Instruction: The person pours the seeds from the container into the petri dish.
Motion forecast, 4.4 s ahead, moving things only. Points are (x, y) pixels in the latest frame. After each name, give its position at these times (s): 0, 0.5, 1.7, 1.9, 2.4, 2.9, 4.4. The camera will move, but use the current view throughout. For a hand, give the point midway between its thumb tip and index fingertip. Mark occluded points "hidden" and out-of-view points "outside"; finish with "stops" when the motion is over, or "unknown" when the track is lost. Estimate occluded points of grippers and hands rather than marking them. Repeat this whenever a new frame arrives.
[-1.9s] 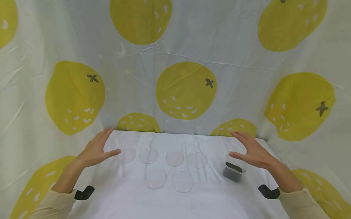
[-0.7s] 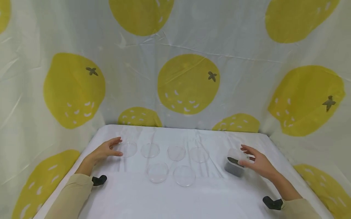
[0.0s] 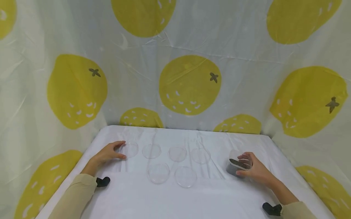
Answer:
clear plastic seed container: (237, 164) (238, 164) (227, 150) (224, 148) (212, 145) (206, 141) (176, 134)
right hand: (243, 164) (243, 162) (231, 149) (228, 147) (216, 142) (210, 138) (180, 132)

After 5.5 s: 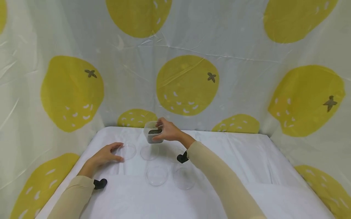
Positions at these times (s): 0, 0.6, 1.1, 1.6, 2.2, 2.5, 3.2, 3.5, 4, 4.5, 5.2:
clear plastic seed container: (154, 133) (143, 134) (141, 134) (137, 134) (135, 136) (135, 137) (133, 138) (134, 138) (134, 139) stops
right hand: (158, 131) (148, 133) (145, 133) (141, 135) (139, 136) (139, 136) (138, 137) (137, 138) stops

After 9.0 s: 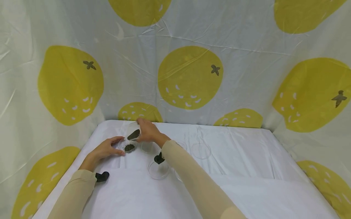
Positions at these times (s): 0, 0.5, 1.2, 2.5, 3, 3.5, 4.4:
clear plastic seed container: (134, 131) (135, 130) (138, 127) (154, 121) (165, 120) (180, 123) (212, 131)
right hand: (139, 131) (140, 129) (142, 126) (159, 118) (170, 118) (183, 120) (217, 129)

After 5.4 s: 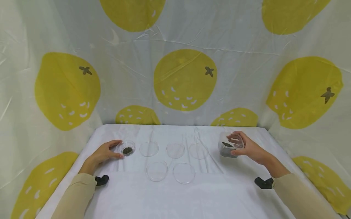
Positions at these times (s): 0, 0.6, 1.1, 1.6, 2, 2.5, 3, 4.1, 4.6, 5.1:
clear plastic seed container: (230, 145) (231, 152) stops
right hand: (235, 144) (236, 151) (235, 153) (236, 151) (239, 149) (240, 139) (230, 131) (177, 132) (169, 136) (165, 138)

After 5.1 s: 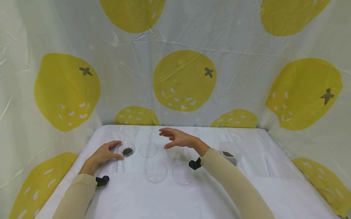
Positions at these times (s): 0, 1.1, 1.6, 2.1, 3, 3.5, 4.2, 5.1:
clear petri dish lid: (149, 150) (149, 150) (149, 150) (148, 150) (145, 150) (144, 149) (144, 146) (135, 139)
right hand: (165, 139) (159, 145) (156, 147) (155, 148) (151, 147) (149, 146) (144, 143) (136, 140)

